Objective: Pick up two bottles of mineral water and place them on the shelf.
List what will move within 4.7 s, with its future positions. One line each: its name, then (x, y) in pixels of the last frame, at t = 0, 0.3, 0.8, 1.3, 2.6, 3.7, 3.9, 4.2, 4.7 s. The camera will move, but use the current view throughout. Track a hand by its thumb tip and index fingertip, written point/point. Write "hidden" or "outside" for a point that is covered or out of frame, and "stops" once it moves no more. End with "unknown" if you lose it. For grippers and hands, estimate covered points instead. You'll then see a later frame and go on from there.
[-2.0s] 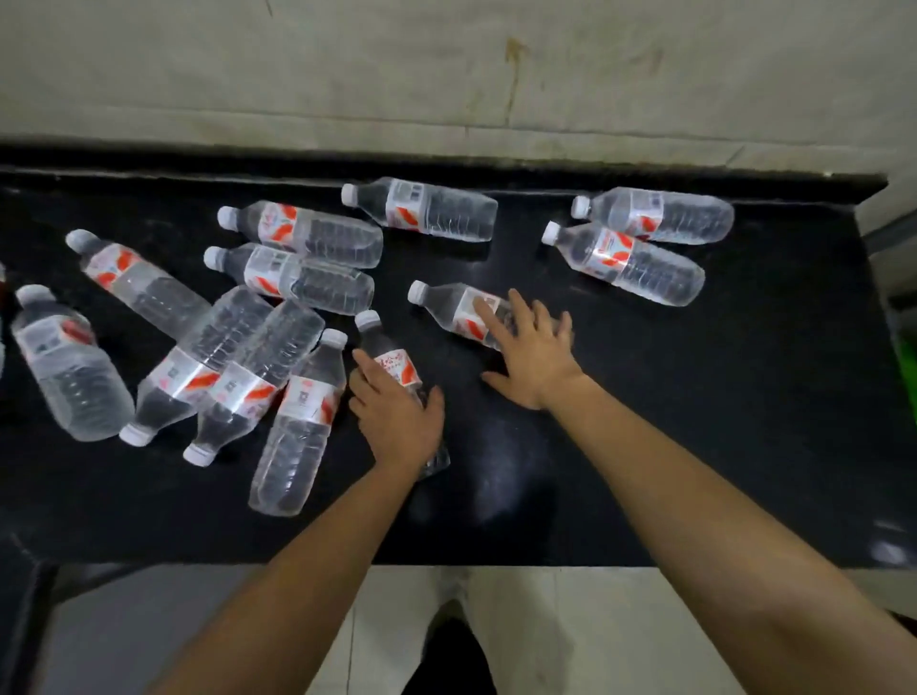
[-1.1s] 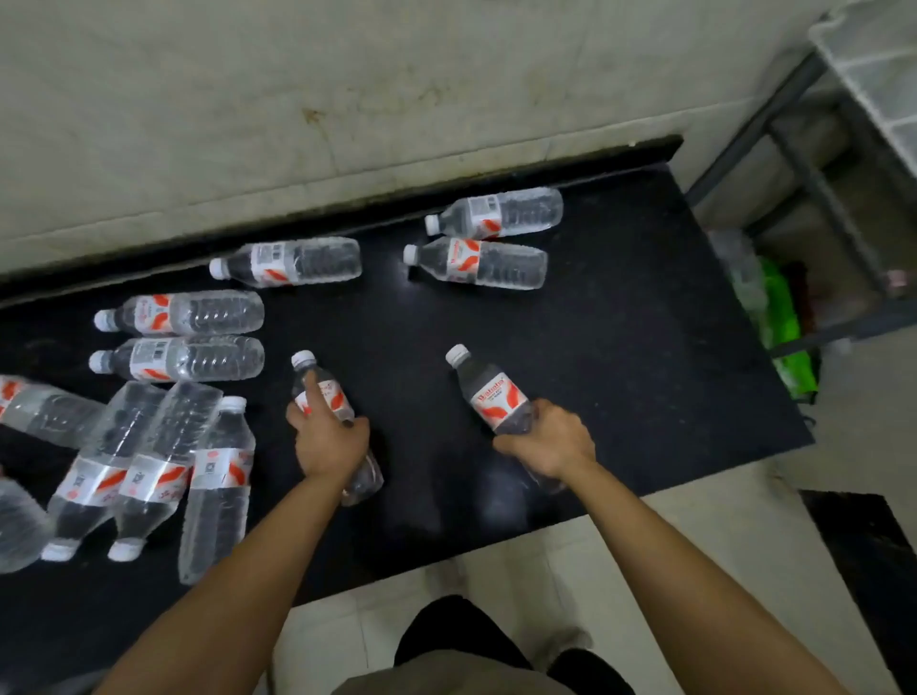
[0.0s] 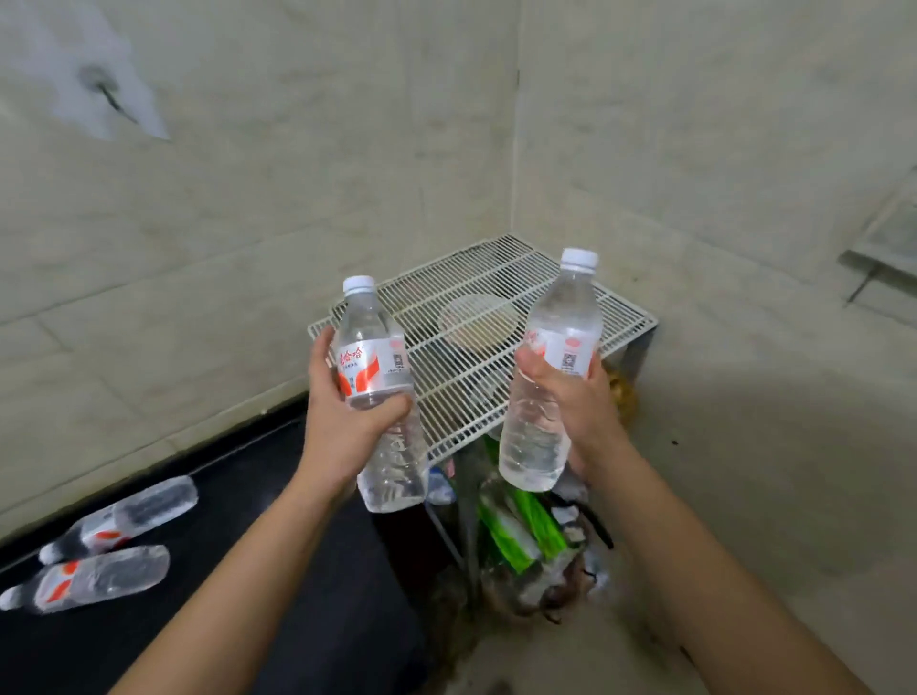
clear water bottle with white cap and red-white label: (378, 397) (405, 294) (420, 224) stops
clear water bottle with white cap and red-white label: (553, 373) (525, 274) (494, 213) (450, 213) stops
clear water bottle with white cap and red-white label: (89, 579) (89, 579) (89, 579) (89, 579) (89, 579) (89, 579) (89, 579) (94, 572) (74, 650)
left hand: (412, 402)/(333, 326) (421, 266)/(391, 260) (429, 186)/(407, 200) (427, 209)/(396, 202) (400, 245)/(360, 226) outside outside outside (20, 591)/outside
right hand: (513, 362)/(529, 347) (498, 288)/(520, 259) (480, 211)/(493, 184) (448, 213)/(442, 183) (470, 194)/(485, 172) (88, 572)/(72, 519) (105, 561)/(99, 514) (95, 581)/(108, 526) (95, 607)/(81, 602)

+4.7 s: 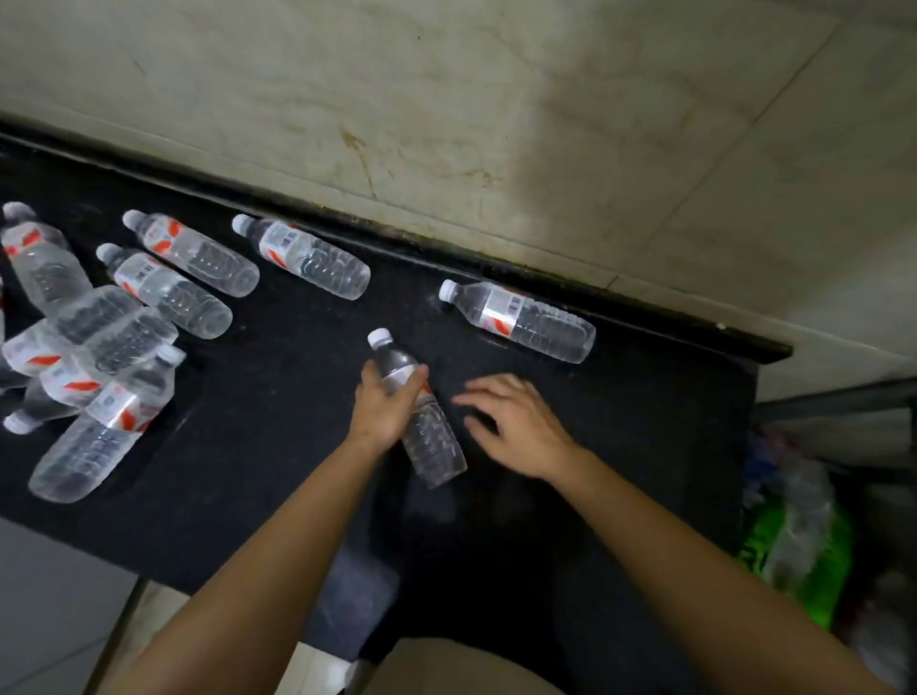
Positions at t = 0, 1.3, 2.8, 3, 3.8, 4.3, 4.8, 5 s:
clear water bottle with white cap and red-white label: (418, 408) (374, 433) outside outside outside outside outside outside
clear water bottle with white cap and red-white label: (520, 320) (491, 389) outside outside hidden outside outside outside
left hand: (436, 362)/(382, 363) (404, 448)/(336, 408) outside outside unknown
right hand: (468, 422)/(455, 396) (476, 449)/(522, 365) outside outside unknown

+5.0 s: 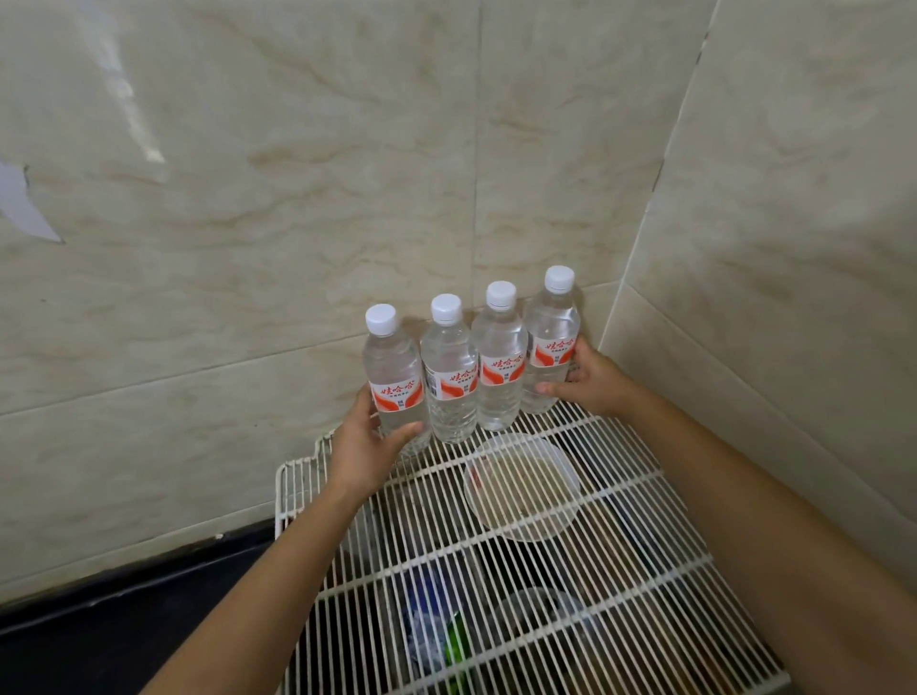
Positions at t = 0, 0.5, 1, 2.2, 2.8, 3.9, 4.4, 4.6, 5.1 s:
left hand: (421, 426)/(391, 382) (420, 427)/(350, 380) (231, 681)/(151, 626) unknown
right hand: (534, 394)/(544, 336) (522, 414)/(565, 335) (508, 505)/(521, 417) outside outside outside outside outside outside

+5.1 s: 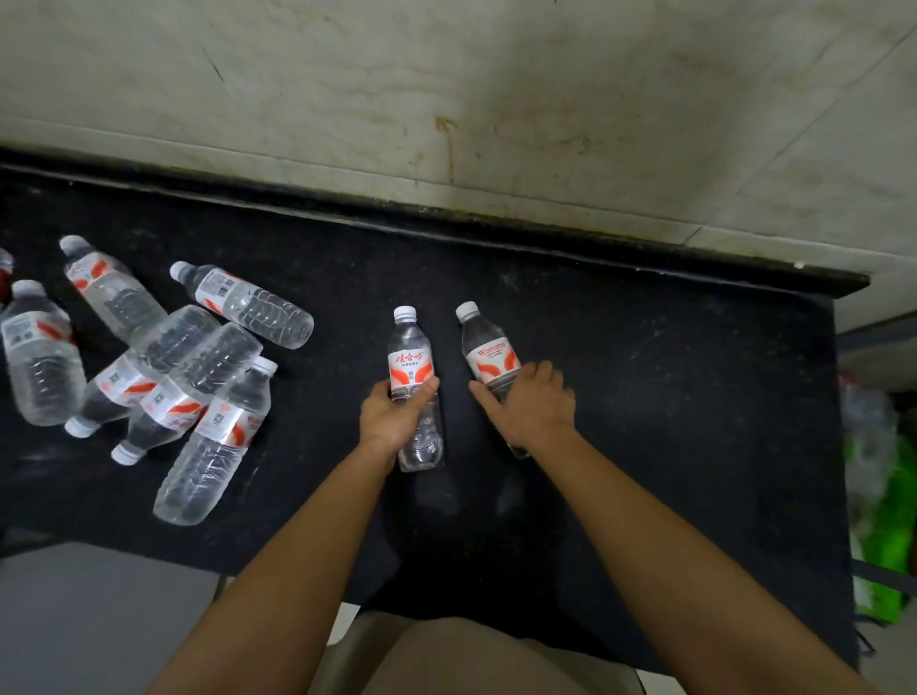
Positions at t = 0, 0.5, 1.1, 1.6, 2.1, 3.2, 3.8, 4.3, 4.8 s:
clear water bottle with white cap and red-white label: (414, 387) (424, 387) (702, 315) outside hidden outside outside outside outside
clear water bottle with white cap and red-white label: (496, 375) (547, 378) (901, 492) outside hidden outside outside outside outside
left hand: (439, 375)/(411, 387) (440, 379)/(426, 381) (714, 312)/(684, 276) outside unknown
right hand: (475, 383)/(531, 368) (523, 372)/(545, 374) (862, 459)/(838, 418) outside unknown

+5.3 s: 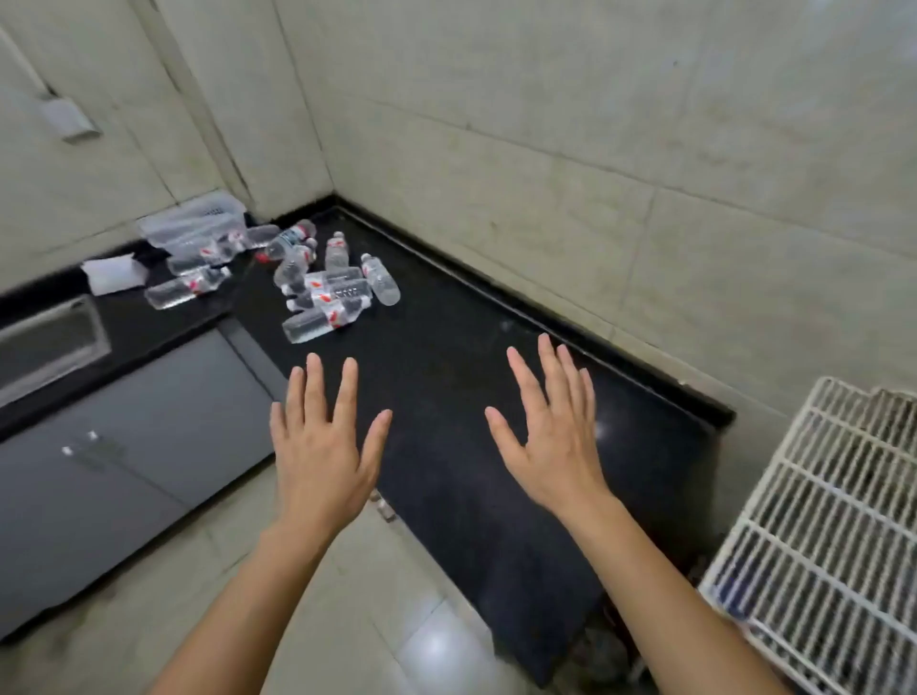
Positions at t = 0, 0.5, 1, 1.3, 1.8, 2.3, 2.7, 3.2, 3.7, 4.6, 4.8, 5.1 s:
clear water bottle with white cap and red-white label: (330, 295) (330, 295) (330, 295) (330, 295) (331, 297) (313, 260) (305, 261) (308, 235) (337, 244) (464, 477) (580, 508) (882, 556)
clear water bottle with white cap and red-white label: (325, 318) (325, 318) (325, 318) (325, 318) (321, 316) (345, 309) (361, 290) (348, 248) (359, 260) (493, 637) outside outside
left hand: (381, 416)/(346, 369) (193, 369)/(170, 338) (235, 277)/(220, 256) (271, 290)/(263, 270) (297, 312)/(301, 296) (292, 253)/(296, 253) (307, 244)/(312, 242) (304, 197)/(312, 207) (345, 189)/(350, 203) (491, 403)/(531, 438) (642, 442)/(674, 469) outside
right hand: (494, 408)/(517, 348) (298, 357)/(314, 312) (314, 301)/(340, 281) (325, 301)/(354, 306) (319, 294)/(346, 315) (338, 291)/(355, 308) (344, 280)/(378, 287) (346, 221)/(368, 235) (382, 222)/(383, 243) (584, 606)/(584, 609) outside outside

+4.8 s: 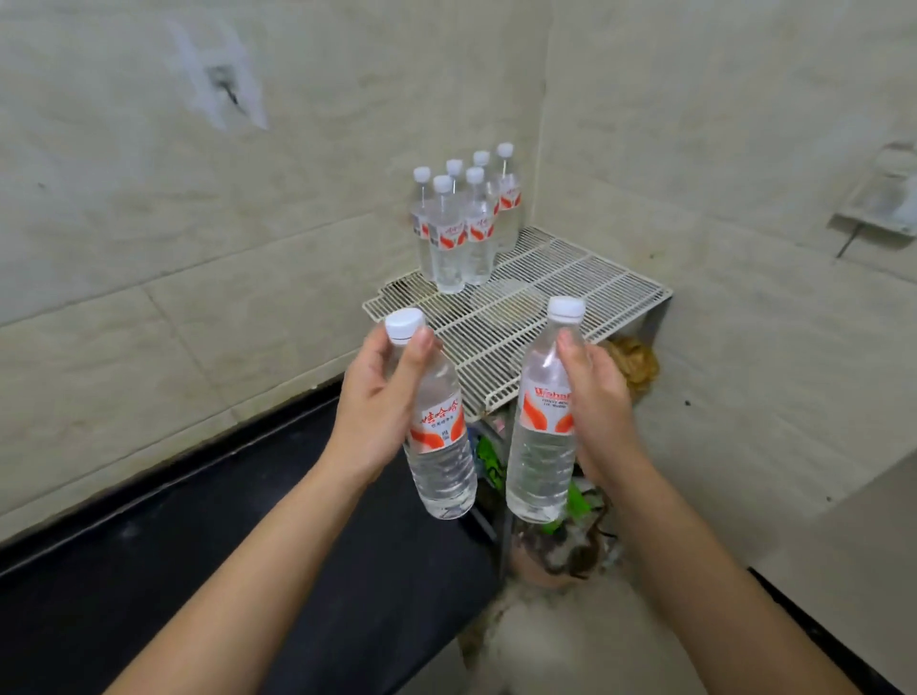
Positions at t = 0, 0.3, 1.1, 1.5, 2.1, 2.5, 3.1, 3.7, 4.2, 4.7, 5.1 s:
clear water bottle with white cap and red-white label: (433, 416) (485, 300) (538, 218) (537, 188) (511, 202) (508, 203) (511, 201) hidden hidden hidden hidden
clear water bottle with white cap and red-white label: (549, 411) (587, 295) (583, 204) (572, 189) (533, 201) (522, 215) (535, 190) hidden hidden hidden hidden
left hand: (425, 330)/(433, 340) (485, 226)/(482, 224) (546, 176)/(534, 168) (544, 156)/(527, 150) (518, 169)/(495, 168) (510, 172)/(489, 169) (508, 155)/(477, 140) (351, 459)/(311, 495) outside outside outside
right hand: (557, 334)/(547, 346) (601, 235)/(591, 239) (575, 170)/(589, 172) (554, 145)/(559, 149) (532, 177)/(529, 179) (526, 245)/(523, 232) (524, 232)/(538, 193) (383, 360)/(356, 330) outside outside outside

